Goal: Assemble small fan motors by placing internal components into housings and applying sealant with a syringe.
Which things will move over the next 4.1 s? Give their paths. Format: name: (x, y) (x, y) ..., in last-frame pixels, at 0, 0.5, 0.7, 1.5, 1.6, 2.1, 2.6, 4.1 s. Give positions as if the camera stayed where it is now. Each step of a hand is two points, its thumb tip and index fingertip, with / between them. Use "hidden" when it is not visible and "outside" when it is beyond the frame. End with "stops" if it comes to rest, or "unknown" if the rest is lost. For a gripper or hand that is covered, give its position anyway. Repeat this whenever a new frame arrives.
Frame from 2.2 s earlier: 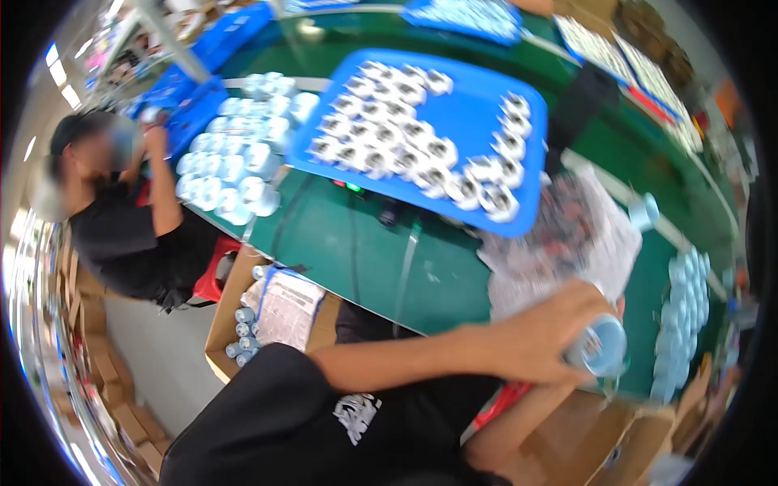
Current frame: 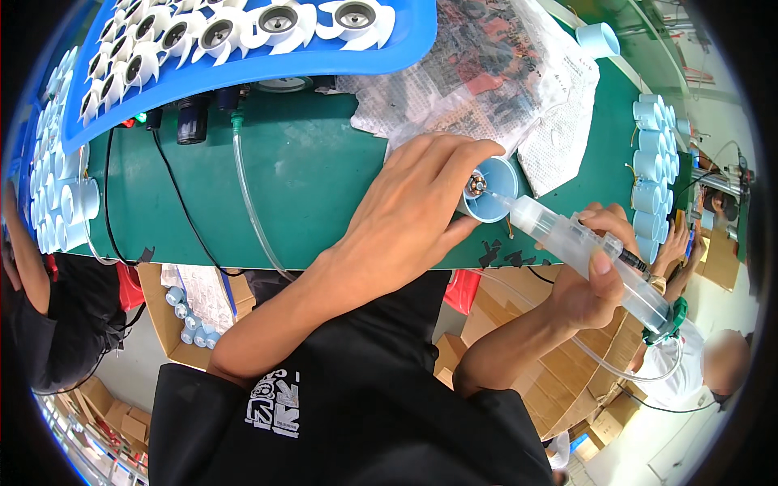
clear sealant syringe: (590, 259) (574, 166) (555, 127) stops
light blue motor housing: (487, 190) (498, 192) (491, 187) (497, 197) (496, 188) (473, 192) (470, 184) (212, 192)
white fan rotor: outside outside outside outside hidden (480, 189) (476, 181) (223, 181)
left hand: (471, 213)/(496, 150) (483, 222)/(505, 157) (476, 218)/(495, 152) (486, 226)/(502, 163) (481, 216)/(495, 152) (461, 216)/(485, 149) (468, 211)/(485, 144) (282, 255)/(166, 119)
right hand: (596, 267)/(587, 212) (597, 180)/(579, 179) (583, 161)/(537, 141) outside outside (512, 186)/(506, 194) (498, 178)/(502, 182) (563, 171)/(522, 201)

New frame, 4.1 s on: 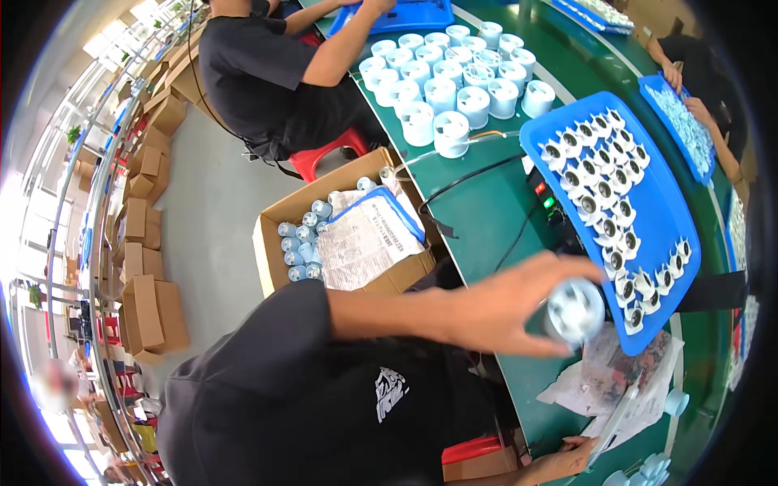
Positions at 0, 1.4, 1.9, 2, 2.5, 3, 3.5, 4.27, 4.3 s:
clear sealant syringe: (614, 422) (614, 422) (614, 422) (614, 422) (614, 422) (614, 422) (614, 422) (642, 482) (643, 481)
light blue motor housing: (574, 312) (297, 278) hidden hidden hidden hidden hidden hidden hidden
light blue motor housing: (620, 476) (620, 476) (620, 476) (620, 476) (616, 484) (608, 433) (615, 452) (566, 400) (566, 399)
white fan rotor: (573, 311) (296, 276) hidden hidden hidden hidden hidden hidden hidden
left hand: (557, 355)/(596, 275) (306, 292)/(296, 285) (314, 225)/(318, 229) (343, 200)/(343, 214) (551, 419)/(538, 422) (592, 439)/(632, 423) (599, 467)/(633, 445) (554, 414)/(590, 391) (554, 414)/(590, 390)
right hand: (600, 440)/(566, 439) (605, 423)/(580, 432) (574, 442)/(560, 440) (578, 419)/(556, 423) outside (590, 451)/(592, 448) (589, 452)/(600, 433) outside outside

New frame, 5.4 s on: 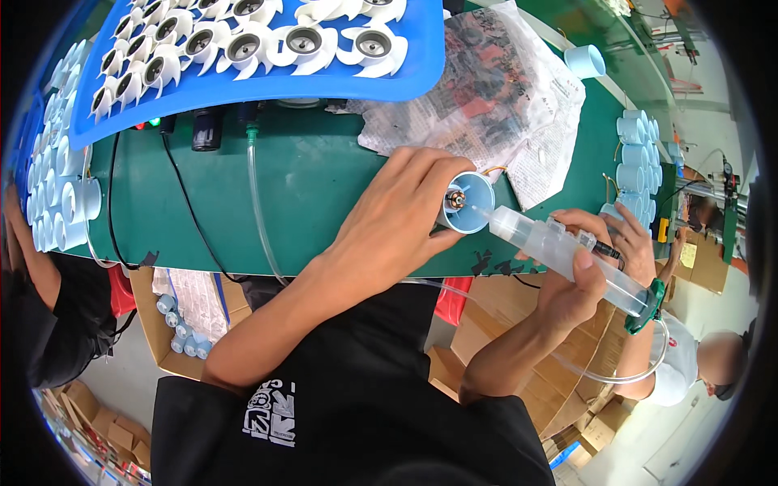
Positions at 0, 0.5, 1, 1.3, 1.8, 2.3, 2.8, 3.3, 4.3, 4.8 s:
clear sealant syringe: (568, 255) (564, 257) (566, 258) (567, 256) (554, 159) (555, 164) (555, 169) stops
light blue motor housing: (466, 202) (465, 202) (465, 201) (466, 201) (470, 206) (471, 201) (473, 206) (463, 210) (485, 216) hidden
white fan rotor: outside outside outside outside outside outside outside (472, 215) (483, 213) hidden
right hand: (585, 257)/(560, 214) (584, 258)/(565, 217) (584, 261)/(565, 216) (584, 258)/(568, 213) (578, 185)/(545, 158) outside outside (509, 212)/(499, 215) (551, 212)/(526, 246) (531, 200)/(508, 232)

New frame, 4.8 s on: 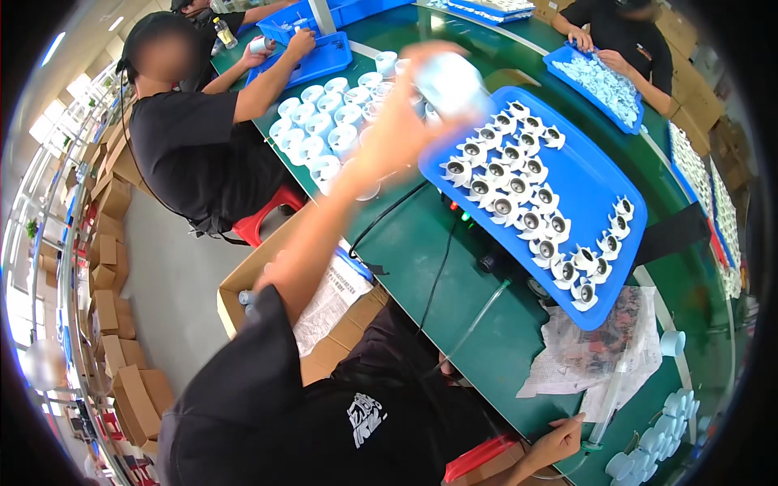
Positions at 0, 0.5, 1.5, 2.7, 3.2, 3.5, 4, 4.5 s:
clear sealant syringe: (610, 395) (610, 395) (610, 395) (610, 395) (597, 395) (612, 415) (589, 458) (583, 457)
light blue motor housing: (620, 465) (620, 465) (620, 465) (604, 356) (584, 424) (534, 413) (522, 405) (526, 411)
left hand: (474, 129)/(444, 58) (411, 173)/(426, 165) (513, 402)/(496, 400) (611, 409)/(630, 375) (589, 459)/(621, 423) (544, 442)/(583, 412) (525, 412)/(568, 386) (527, 410)/(567, 386)
right hand: (584, 414)/(556, 429) (555, 388)/(549, 396) (569, 407)/(551, 417) (583, 427)/(591, 408) (592, 431)/(604, 412) (614, 438)/(630, 408) (587, 465)/(598, 444) (580, 457)/(588, 442)

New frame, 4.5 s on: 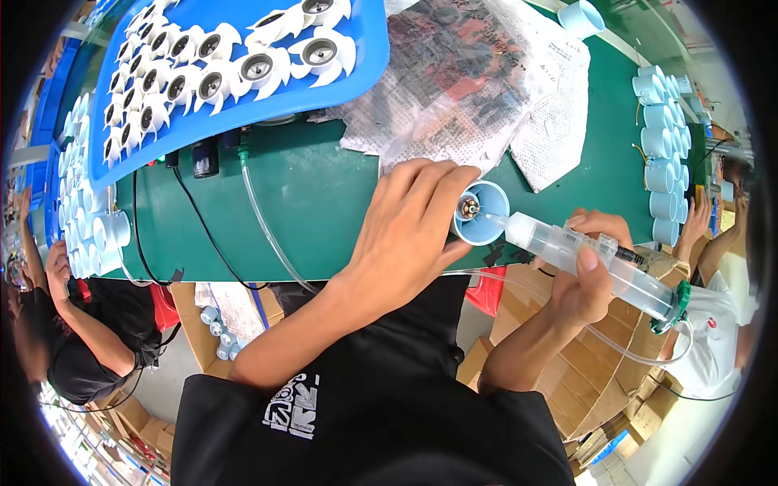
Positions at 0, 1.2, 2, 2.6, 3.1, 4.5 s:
clear sealant syringe: (588, 264) (587, 269) (535, 136) stops
light blue motor housing: (480, 213) (480, 211) (512, 198) (516, 179) (498, 193) (520, 186)
white fan rotor: outside outside outside outside outside (488, 211)
left hand: (458, 236)/(472, 172) (455, 237)/(474, 173) (477, 235)/(478, 173) (485, 230)/(483, 169) (469, 226)/(466, 162) (489, 237)/(497, 196)
right hand: (586, 260)/(581, 221) (583, 265)/(580, 224) (587, 159)/(537, 139) outside outside (553, 189)/(540, 215)

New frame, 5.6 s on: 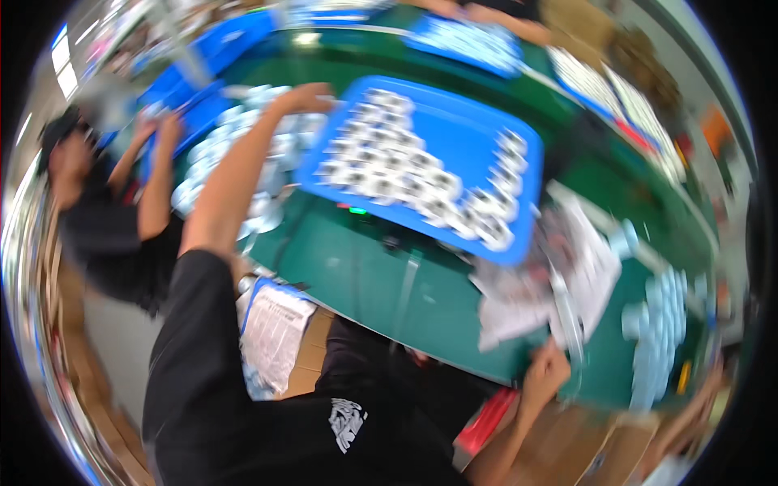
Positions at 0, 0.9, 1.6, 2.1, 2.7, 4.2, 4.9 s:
clear sealant syringe: (565, 313) (565, 313) (562, 326) (586, 350) (567, 364) (566, 366) (575, 334)
light blue motor housing: (636, 320) (497, 314) (549, 344) (470, 342) (490, 356) (495, 357) (506, 357)
left hand: (332, 111)/(332, 96) (508, 342)/(537, 283) (582, 369)/(597, 323) (490, 348)/(511, 309) (488, 350)/(514, 313) (486, 351)/(514, 313) (496, 351)/(515, 312)
right hand: (550, 342)/(537, 357) (524, 340)/(538, 333) (568, 341)/(568, 322) (604, 362)/(602, 328) (563, 363)/(566, 343) (565, 366)/(567, 344) (586, 341)/(576, 334)

